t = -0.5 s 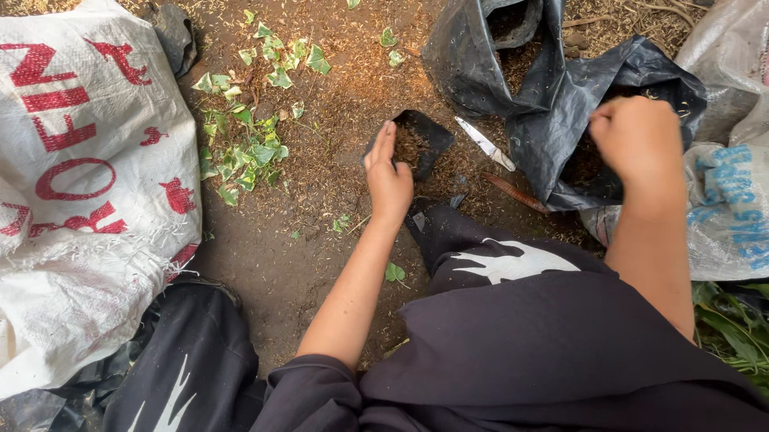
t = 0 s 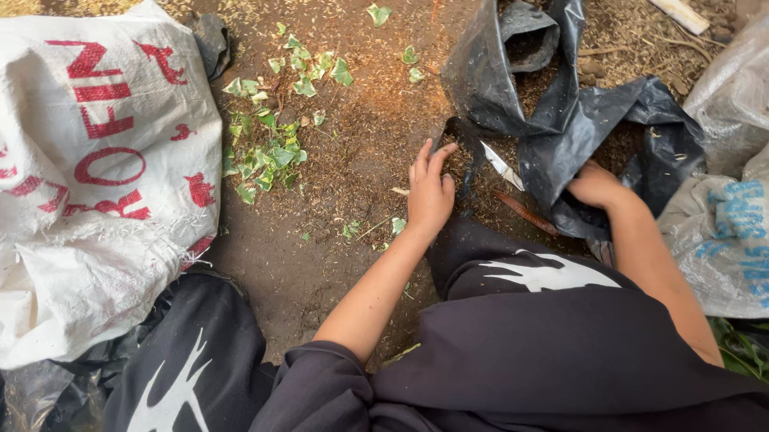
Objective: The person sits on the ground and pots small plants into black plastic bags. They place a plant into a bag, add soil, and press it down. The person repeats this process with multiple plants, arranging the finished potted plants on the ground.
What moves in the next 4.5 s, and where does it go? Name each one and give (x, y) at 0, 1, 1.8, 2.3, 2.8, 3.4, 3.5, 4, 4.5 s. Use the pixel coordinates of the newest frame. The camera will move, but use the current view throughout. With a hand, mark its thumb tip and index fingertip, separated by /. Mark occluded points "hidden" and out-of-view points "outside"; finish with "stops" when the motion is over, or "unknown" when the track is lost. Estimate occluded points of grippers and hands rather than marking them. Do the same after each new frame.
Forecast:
handful of brown potting soil: hidden (627, 148) (456, 154) hidden hidden hidden hidden hidden hidden
handful of brown potting soil: hidden hidden hidden hidden hidden hidden hidden (620, 146) (445, 152)
left hand: (445, 182)/(452, 148) (434, 164)/(442, 136) (433, 170)/(441, 138) (437, 169)/(440, 147) (471, 177)/(453, 161) (477, 171)/(482, 150) (475, 175)/(483, 150) (431, 163)/(438, 148) (420, 163)/(428, 133)
right hand: (553, 169)/(556, 154) (614, 144)/(625, 126) (467, 169)/(455, 138) (511, 120)/(525, 62) (574, 156)/(576, 141) (525, 188)/(525, 165) (522, 178)/(524, 168) (602, 150)/(617, 126) (447, 166)/(439, 128)

